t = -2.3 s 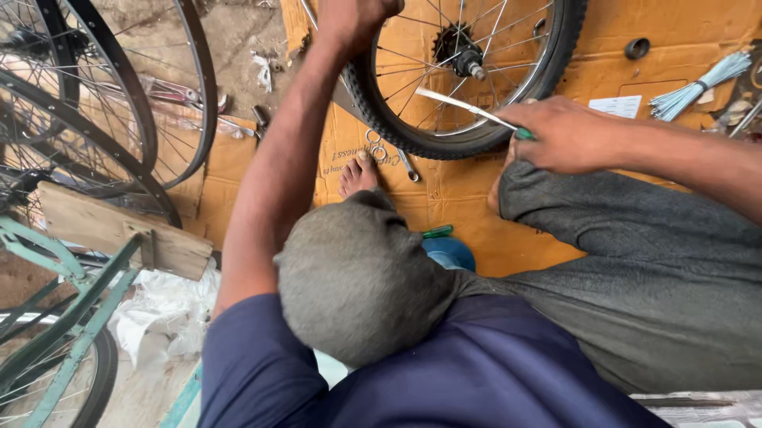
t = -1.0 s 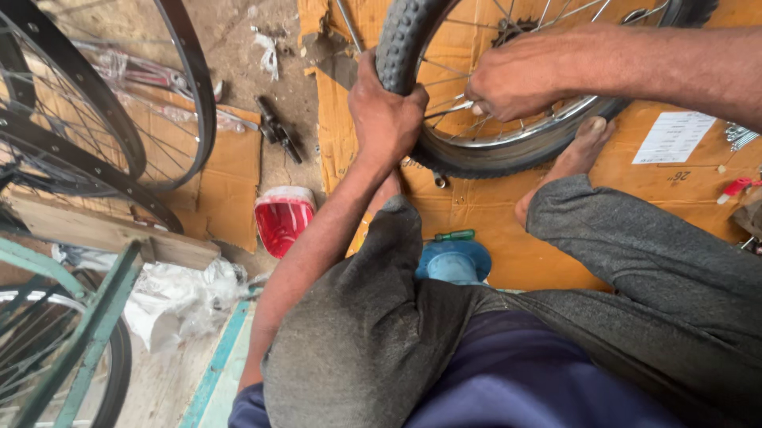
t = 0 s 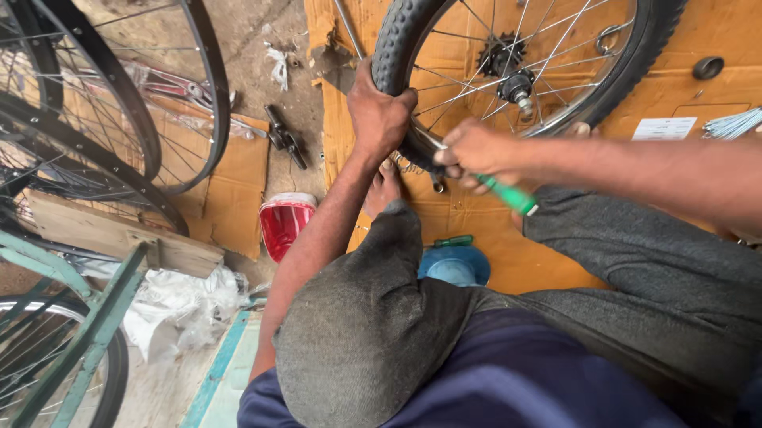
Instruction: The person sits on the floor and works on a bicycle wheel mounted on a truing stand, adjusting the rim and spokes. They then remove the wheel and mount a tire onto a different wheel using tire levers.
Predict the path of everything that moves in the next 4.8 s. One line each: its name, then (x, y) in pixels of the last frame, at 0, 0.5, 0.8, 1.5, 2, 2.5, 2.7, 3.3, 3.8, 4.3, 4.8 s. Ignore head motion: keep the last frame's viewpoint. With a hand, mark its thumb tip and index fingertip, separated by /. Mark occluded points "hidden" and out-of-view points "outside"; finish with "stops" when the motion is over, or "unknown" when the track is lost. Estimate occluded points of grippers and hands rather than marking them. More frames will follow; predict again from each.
small bicycle wheel with black knobby tire: (514, 62) (514, 61) (508, 61) (520, 55) (510, 38) (524, 47) (523, 43) (534, 49) (556, 35) (513, 83) (517, 31)
green-handled screwdriver: (467, 168) (405, 179) (400, 177) (363, 147) (386, 133) (499, 150) (488, 116) (473, 114) (461, 159) (467, 180) (466, 160)
left hand: (409, 89)/(384, 60) (403, 84)/(385, 56) (407, 60)/(376, 19) (411, 37)/outside (416, 1)/outside (426, 7)/outside (413, 37)/(379, 12) (416, 45)/(387, 21) (406, 46)/(396, 45) (404, 96)/(375, 80) (404, 75)/(368, 51)
right hand: (438, 158)/(445, 167) (401, 159)/(395, 165) (393, 141)/(390, 148) (356, 124)/(347, 123) (364, 116)/(366, 126) (497, 163)/(501, 154) (481, 122)/(493, 125) (470, 124)/(483, 125) (452, 160)/(455, 164) (454, 168)/(436, 174) (450, 159)/(439, 153)

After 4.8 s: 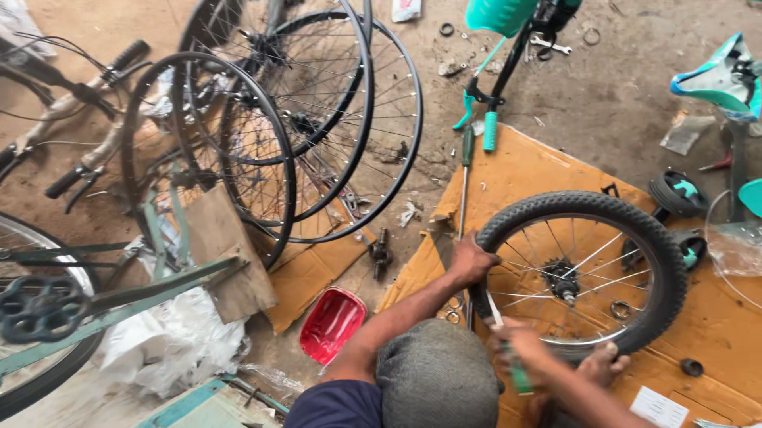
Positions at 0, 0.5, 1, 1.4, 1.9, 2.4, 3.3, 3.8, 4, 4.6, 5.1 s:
small bicycle wheel with black knobby tire: (571, 277) (569, 286) (565, 284) (541, 285) (551, 298) (557, 294) (567, 298) (570, 303) (566, 298) (559, 293) (566, 295)
green-handled screwdriver: (505, 340) (459, 309) (473, 325) (485, 317) (422, 306) (425, 307) (539, 338) (528, 345) (517, 361) (466, 345) (467, 338)
left hand: (499, 261)/(482, 240) (497, 261)/(494, 242) (496, 253)/(484, 237) (482, 250)/(472, 235) (488, 260)/(483, 246) (497, 253)/(488, 243) (502, 274)/(487, 257) (500, 271)/(489, 254) (501, 268)/(492, 254) (496, 265)/(488, 257) (499, 261)/(489, 259)
right hand: (496, 331)/(487, 325) (500, 344)/(495, 342) (461, 313)/(457, 323) (478, 308)/(470, 311) (424, 292)/(420, 286) (416, 297)/(416, 296) (542, 343)/(547, 344) (537, 353)/(532, 345) (507, 354)/(513, 359) (463, 340)/(460, 344) (464, 334)/(458, 344)

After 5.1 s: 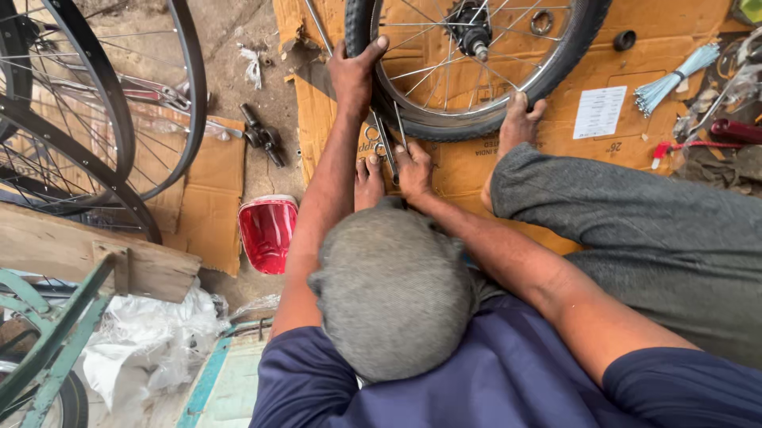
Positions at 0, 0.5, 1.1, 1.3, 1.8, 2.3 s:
small bicycle wheel with black knobby tire: (474, 30) (472, 22) (465, 11) (458, 9) (455, 27) (461, 24)
green-handled screwdriver: (405, 149) (401, 135) (392, 132) (398, 132) (401, 130) (477, 101)
left hand: (384, 43)/(372, 48) (388, 18)/(361, 9) (378, 16)/(364, 19) (376, 11)/(356, 16) (382, 30)/(360, 15) (386, 23)/(351, 19)
right hand: (400, 147)/(401, 160) (392, 129)/(393, 141) (380, 128)/(385, 135) (381, 133)/(390, 136) (381, 126)/(393, 138) (481, 116)/(478, 97)

